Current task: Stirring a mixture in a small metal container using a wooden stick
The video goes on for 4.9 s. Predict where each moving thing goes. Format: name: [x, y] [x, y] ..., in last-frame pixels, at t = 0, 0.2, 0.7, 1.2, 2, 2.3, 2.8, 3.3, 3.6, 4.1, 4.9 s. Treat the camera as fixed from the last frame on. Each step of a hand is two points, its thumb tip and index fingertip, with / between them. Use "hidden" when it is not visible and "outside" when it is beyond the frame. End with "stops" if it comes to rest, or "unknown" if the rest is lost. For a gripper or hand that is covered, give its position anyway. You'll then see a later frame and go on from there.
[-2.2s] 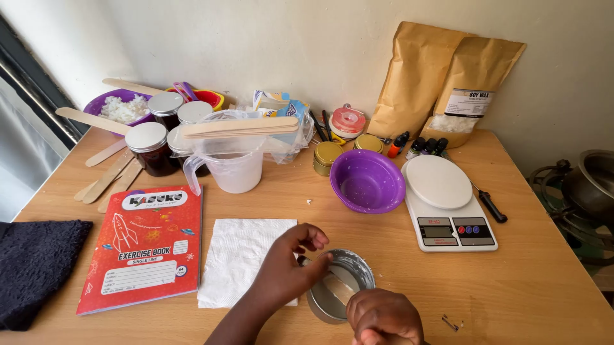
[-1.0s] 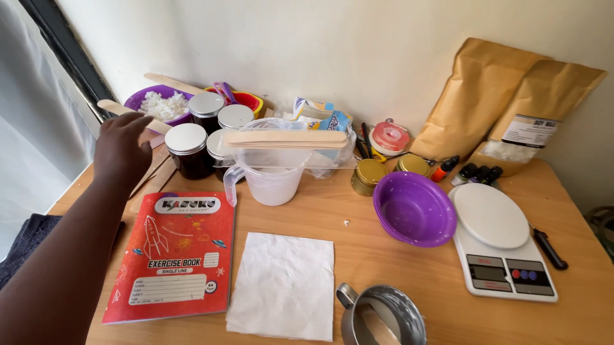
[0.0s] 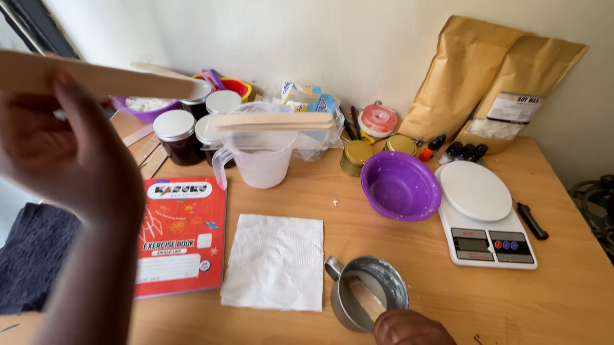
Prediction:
wax-coated wooden stick: [376, 309] [380, 308] [388, 315] [387, 316] [388, 316] [388, 315] [388, 312] [388, 312] [388, 309] [402, 295] [435, 310]
clean flat wooden stick: [86, 77] [254, 197] [354, 281] [355, 269] [330, 285] [318, 291] [359, 319] [307, 308] outside [348, 331] [321, 288]
left hand: [55, 75]/[70, 95] [210, 195]/[206, 185] [347, 283]/[354, 267] [363, 271]/[366, 271] [324, 273]/[331, 297] [312, 284]/[317, 309] [395, 330]/[368, 333] [289, 328]/[297, 342] outside [386, 344]/[359, 343] [301, 301]/[310, 313]
right hand: outside outside outside outside outside outside outside outside outside [454, 304]/[426, 326] [510, 327]/[474, 344]

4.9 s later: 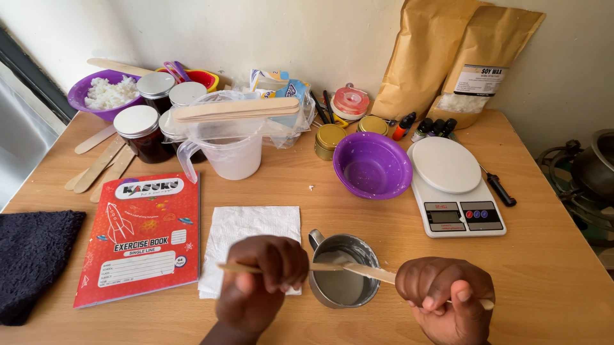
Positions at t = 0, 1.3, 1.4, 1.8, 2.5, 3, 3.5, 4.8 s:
wax-coated wooden stick: [395, 279] [394, 259] [396, 257] [391, 246] [377, 240] [377, 234] [379, 243] [359, 255]
clean flat wooden stick: [281, 267] [230, 236] stops
left hand: [252, 280]/[272, 293] [328, 292]/[329, 198] [333, 317]/[344, 219] [345, 290]/[335, 215] [329, 225]/[303, 249] [330, 226]/[305, 249] [331, 227]/[307, 250] [342, 239]/[309, 254]
right hand: [461, 287]/[433, 308] [420, 238]/[425, 224] [428, 229]/[417, 233] [455, 198]/[407, 210] [438, 200]/[406, 224] [435, 187]/[411, 213] [451, 199]/[422, 225] [423, 234]/[407, 257]

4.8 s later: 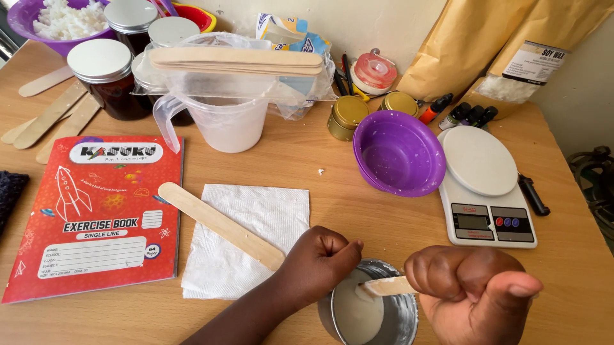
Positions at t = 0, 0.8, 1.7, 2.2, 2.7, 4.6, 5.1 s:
wax-coated wooden stick: [405, 285] [427, 331] [396, 310] [389, 308] [422, 301] [376, 301] [397, 296]
small metal cup with handle: [367, 305] [363, 289] stops
left hand: [363, 244]/[321, 260] [348, 228]/[314, 256] [348, 226]/[314, 250] stops
right hand: [531, 281]/[472, 294] outside outside outside [465, 338]/outside outside [441, 340]/outside

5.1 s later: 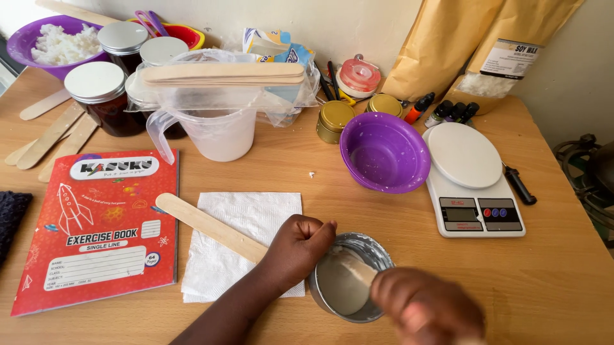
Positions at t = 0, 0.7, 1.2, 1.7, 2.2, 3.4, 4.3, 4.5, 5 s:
wax-coated wooden stick: [374, 280] [372, 295] [357, 305] [349, 298] [393, 285] [354, 307] [397, 303] [370, 295] [385, 288]
small metal cup with handle: [351, 277] [350, 284] [350, 284] [352, 283] [346, 285] [346, 294] stops
left hand: [336, 223]/[303, 243] [339, 227]/[304, 247] stops
right hand: [411, 315]/[412, 325] [434, 324]/[432, 338] [413, 344]/outside outside [394, 276]/[404, 301] outside [426, 325]/[435, 333] [420, 335]/[406, 332] [423, 313]/[428, 324]

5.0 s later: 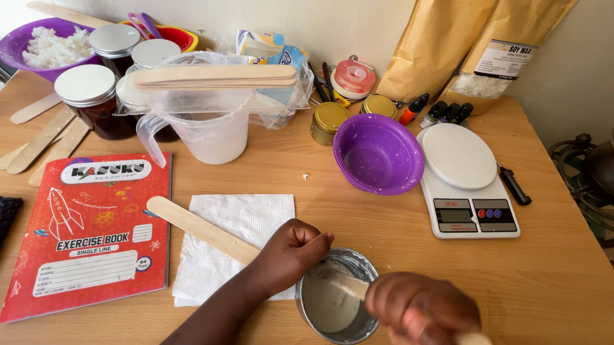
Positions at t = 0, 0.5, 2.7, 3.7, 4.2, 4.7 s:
wax-coated wooden stick: [374, 294] [415, 313] [354, 327] [370, 318] [362, 322] hidden
small metal cup with handle: [339, 295] [340, 300] [346, 309] stops
left hand: [334, 235]/[295, 252] [338, 243]/[299, 258] [342, 247]/[304, 264] stops
right hand: [412, 319]/[418, 330] [454, 306]/[445, 334] outside outside outside unknown

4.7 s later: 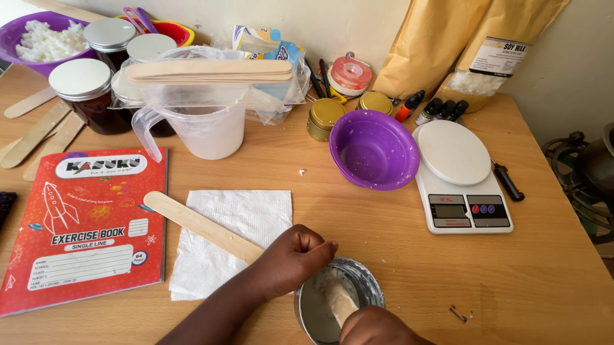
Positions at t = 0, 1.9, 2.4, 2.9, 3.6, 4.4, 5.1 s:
wax-coated wooden stick: hidden hidden [416, 305] [342, 301] [417, 299] [360, 317] [350, 301]
small metal cup with handle: [339, 302] [339, 299] [336, 311] [333, 303] [339, 307] [343, 298] [339, 284]
left hand: [338, 244]/[300, 258] [336, 242]/[300, 257] [342, 249]/[301, 263] [339, 245]/[298, 258] [338, 252]/[294, 275] [335, 245]/[293, 267] [330, 230]/[293, 248]

